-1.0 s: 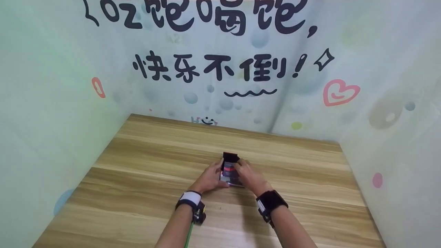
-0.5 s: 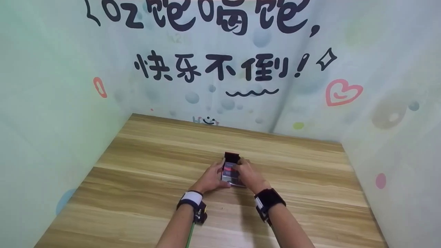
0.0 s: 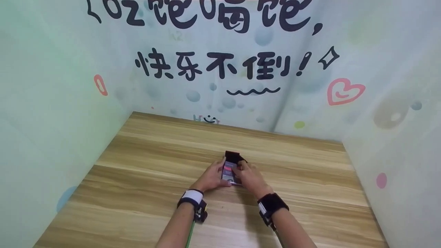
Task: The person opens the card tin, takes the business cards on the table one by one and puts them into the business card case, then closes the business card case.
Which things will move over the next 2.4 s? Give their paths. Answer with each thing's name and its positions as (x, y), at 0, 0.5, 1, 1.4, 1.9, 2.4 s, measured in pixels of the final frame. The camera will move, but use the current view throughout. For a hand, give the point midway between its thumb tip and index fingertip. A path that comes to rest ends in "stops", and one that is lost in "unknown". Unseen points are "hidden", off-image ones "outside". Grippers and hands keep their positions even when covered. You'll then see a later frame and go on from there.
right hand: (235, 167) (233, 173) (233, 173) (243, 163) (247, 163) (248, 168)

